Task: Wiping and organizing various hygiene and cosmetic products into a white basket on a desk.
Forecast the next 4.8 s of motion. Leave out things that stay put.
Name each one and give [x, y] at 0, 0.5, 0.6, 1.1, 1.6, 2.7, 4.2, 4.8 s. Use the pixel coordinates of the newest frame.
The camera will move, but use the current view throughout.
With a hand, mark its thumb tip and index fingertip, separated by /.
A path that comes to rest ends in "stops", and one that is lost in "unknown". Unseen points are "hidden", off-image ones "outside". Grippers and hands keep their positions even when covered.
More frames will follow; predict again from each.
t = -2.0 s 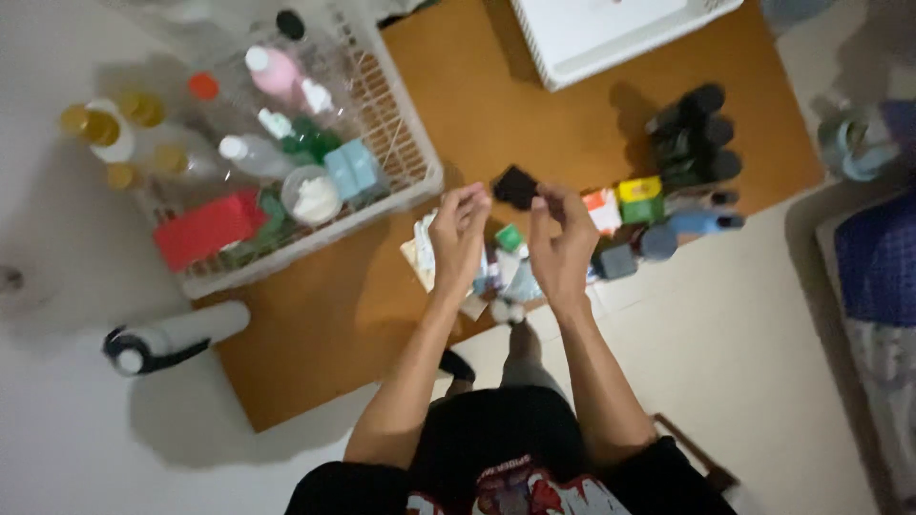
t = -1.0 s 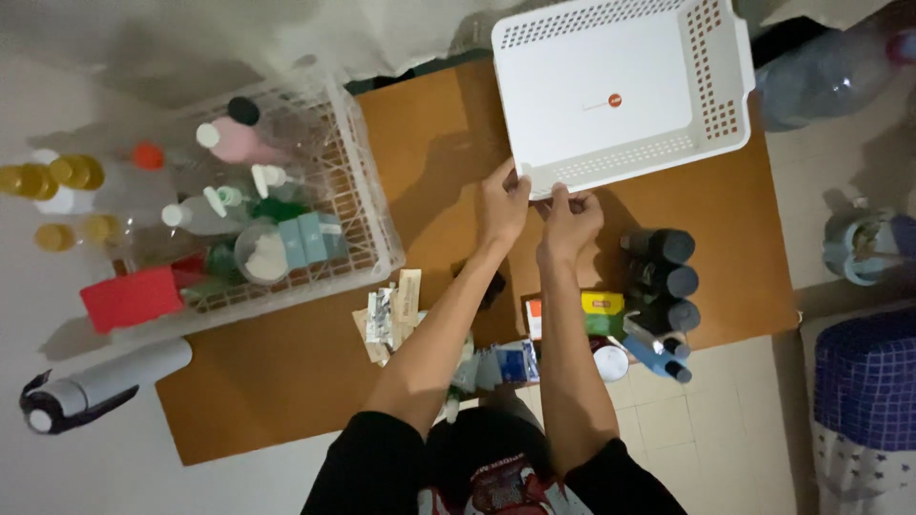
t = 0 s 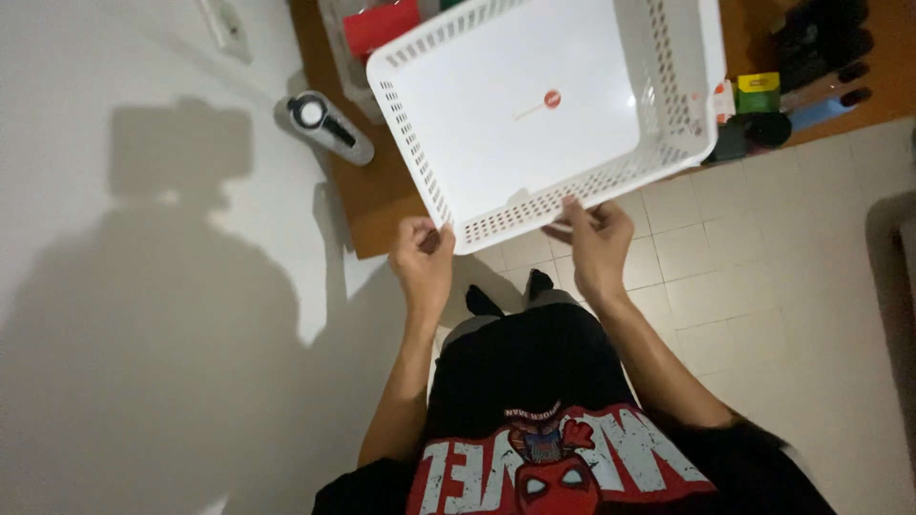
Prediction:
white plastic basket: [551, 103] [462, 187] [461, 195] [465, 202] [461, 197] [448, 181] [457, 186] [457, 186]
left hand: [446, 230]/[438, 226] [393, 276]/[387, 274] [394, 274]/[384, 271] [394, 269]/[387, 264] [394, 266]/[389, 266] [380, 247]/[375, 246] [388, 259]/[378, 253] [631, 170]/[627, 161]
right hand: [571, 197]/[562, 200] [483, 259]/[481, 266] [482, 261]/[481, 265] [474, 263]/[473, 268] [472, 256]/[474, 262] [457, 241]/[455, 244] [482, 262]/[485, 262] [717, 178]/[721, 169]

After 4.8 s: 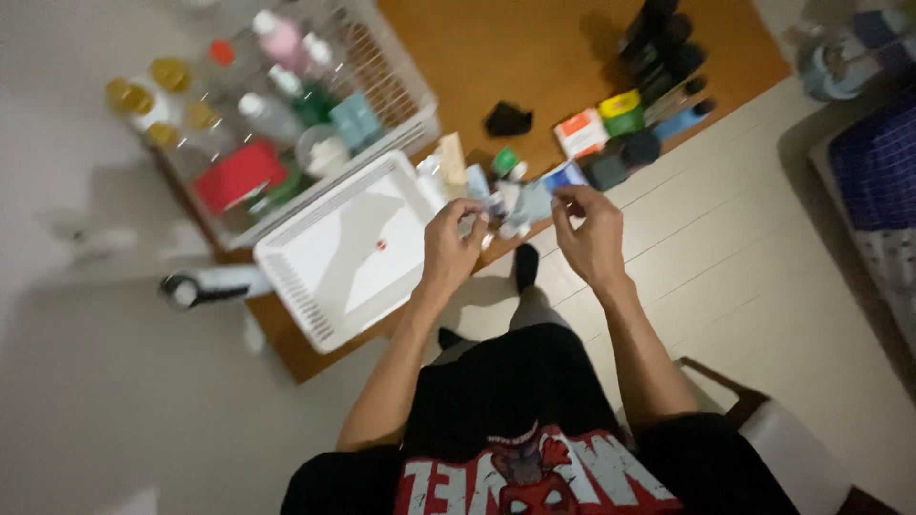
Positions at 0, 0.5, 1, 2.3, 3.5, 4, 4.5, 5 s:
black spray can with blue label: [647, 26] [647, 26] [620, 37] [430, 192] [287, 301] [365, 337] [291, 324] [304, 357]
black wiping cloth: [508, 120] [508, 120] [508, 120] [497, 133] [291, 311] [277, 291] [319, 342] [338, 332]
left hand: [484, 216]/[479, 208] [631, 72]/[619, 48] [630, 41]/outside [428, 167]/[419, 152] [234, 343]/[298, 309] [326, 340]/[345, 307] [243, 352]/[274, 321] [318, 344]/[247, 363]
right hand: [555, 203]/[557, 194] [665, 28]/outside [625, 22]/outside [514, 118]/[514, 108] [312, 368]/[272, 351] [268, 296]/[271, 288] [316, 352]/[308, 333] [341, 334]/[316, 337]

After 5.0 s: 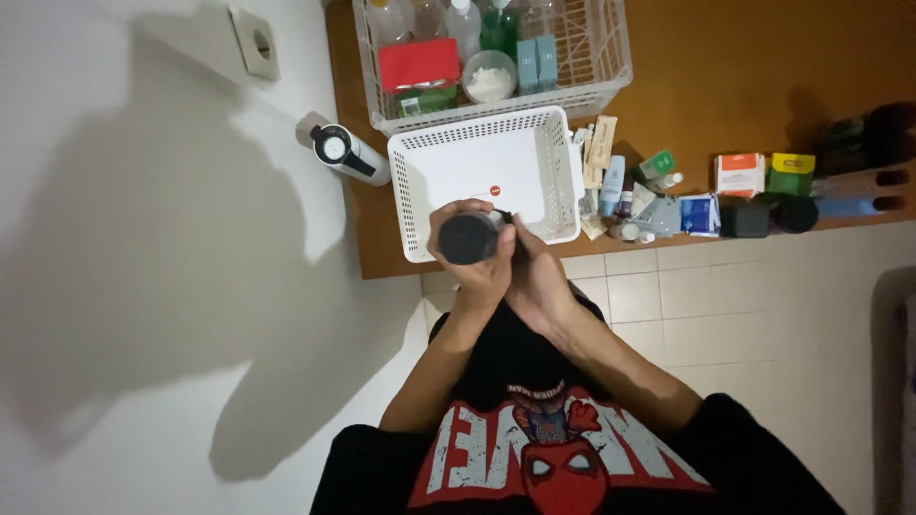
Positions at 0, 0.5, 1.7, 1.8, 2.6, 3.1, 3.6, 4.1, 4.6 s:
black spray can with blue label: [469, 236] [465, 217] [450, 229] [462, 228] [474, 238] [450, 208] [480, 230] [467, 224] [449, 238]
black wiping cloth: [508, 229] [531, 234] [500, 249] [505, 247] [459, 189] [491, 256] [466, 196] [498, 234] [496, 270]
left hand: [511, 226]/[452, 210] [489, 219]/[445, 202] [461, 240]/[425, 209] [477, 238]/[433, 204] [448, 222]/[483, 226] [453, 222]/[437, 187] [467, 211]/[487, 220] [437, 201]/[475, 200] [466, 252]/[433, 214]
right hand: [518, 230]/[486, 224] [540, 231]/[531, 209] [497, 254]/[487, 235] [503, 254]/[487, 243] [463, 236]/[448, 208] [478, 248]/[478, 242] [471, 185]/[469, 177] [480, 246]/[491, 219] [502, 265]/[490, 262]

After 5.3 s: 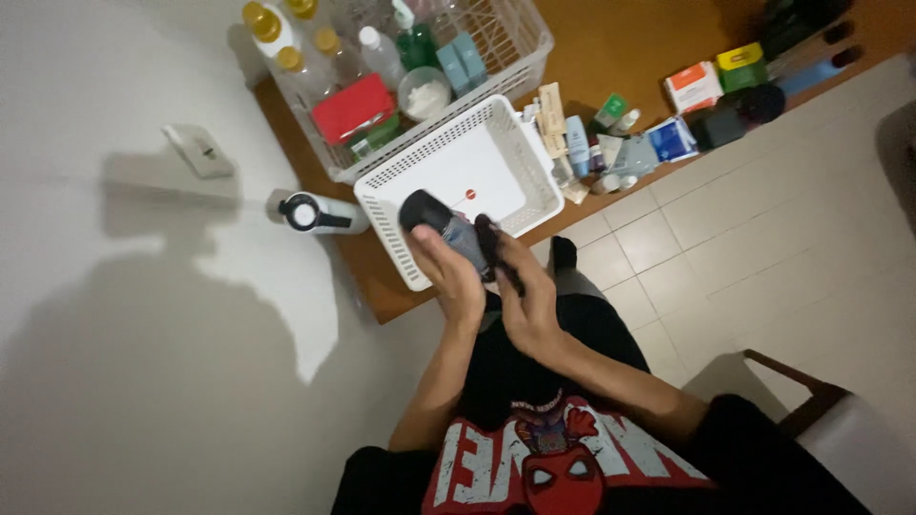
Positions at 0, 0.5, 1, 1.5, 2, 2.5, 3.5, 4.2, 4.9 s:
black spray can with blue label: [447, 233] [550, 147] [534, 157] [491, 176] [414, 203] [387, 208] stops
black spray can with green label: [794, 11] [794, 11] [794, 11] [794, 11] [794, 11] [794, 11] [794, 11] [794, 11] [799, 53]
black wiping cloth: [494, 250] [623, 151] [608, 73] [616, 76] stops
left hand: [418, 230]/[416, 208] [582, 132]/[536, 117] [572, 143]/[530, 134] [518, 171]/[474, 152] [403, 233]/[380, 220] [383, 228]/[371, 215] [391, 236]/[363, 223] [674, 119]/[677, 101] [802, 47]/[818, 10]
right hand: [499, 263]/[497, 240] [651, 132]/[657, 108] [624, 91]/[609, 61] [541, 172]/[524, 129] [404, 225]/[406, 191] [373, 224]/[377, 192] [387, 220]/[381, 185] [762, 92]/[770, 77] [862, 15]/outside

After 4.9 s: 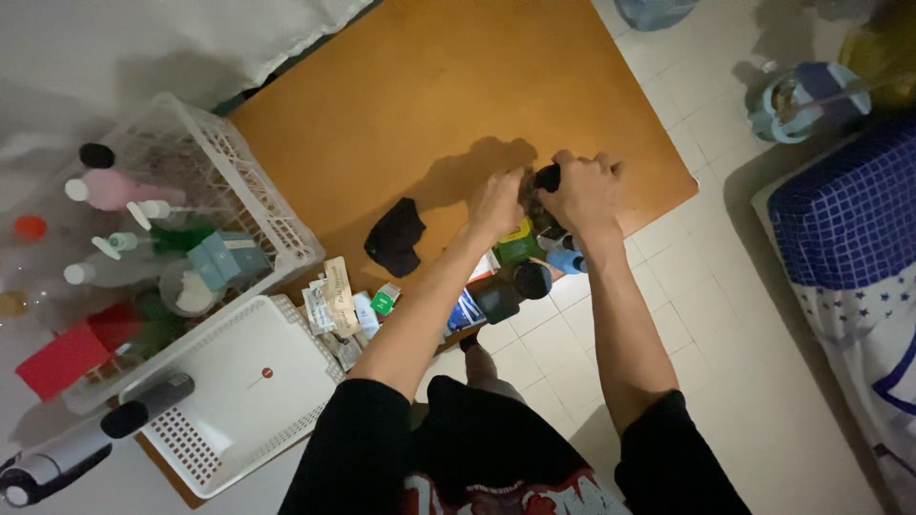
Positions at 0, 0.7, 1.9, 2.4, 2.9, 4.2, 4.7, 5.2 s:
black spray can with green label: [541, 186] [323, 224] [244, 438] outside [142, 460] outside [219, 484] [216, 486]
black wiping cloth: [395, 236] [395, 236] [122, 445] [156, 492] outside [178, 500] outside outside
left hand: [515, 206]/[523, 170] [342, 233]/[307, 214] [96, 502]/[157, 456] outside outside outside outside/[112, 509] outside
right hand: [545, 191]/[557, 164] [402, 241]/[399, 206] outside/[6, 503] outside outside outside outside outside

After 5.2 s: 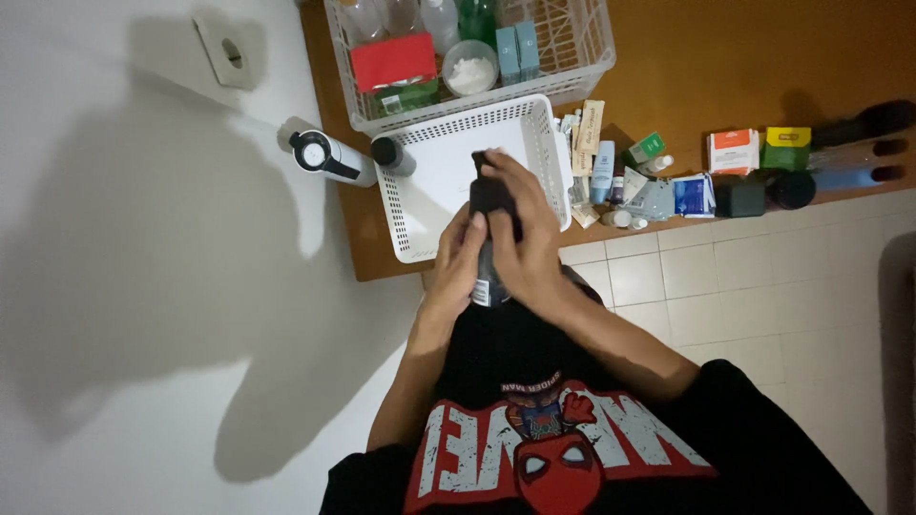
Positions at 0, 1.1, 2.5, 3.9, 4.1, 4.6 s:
black spray can with green label: [490, 250] [491, 252] [472, 206] [603, 129] [555, 148] [405, 197]
black wiping cloth: [492, 195] [496, 178] [489, 214] [655, 120] [650, 112] [650, 112]
left hand: [478, 215]/[495, 199] [482, 228]/[482, 201] [465, 201]/[483, 184] [629, 144]/[592, 102] [577, 168]/[544, 123] [420, 216]/[380, 195]
right hand: [499, 208]/[491, 169] [503, 177]/[499, 152] [512, 232]/[494, 193] [686, 109]/[680, 84] [597, 153]/[593, 115] [398, 210]/[407, 178]

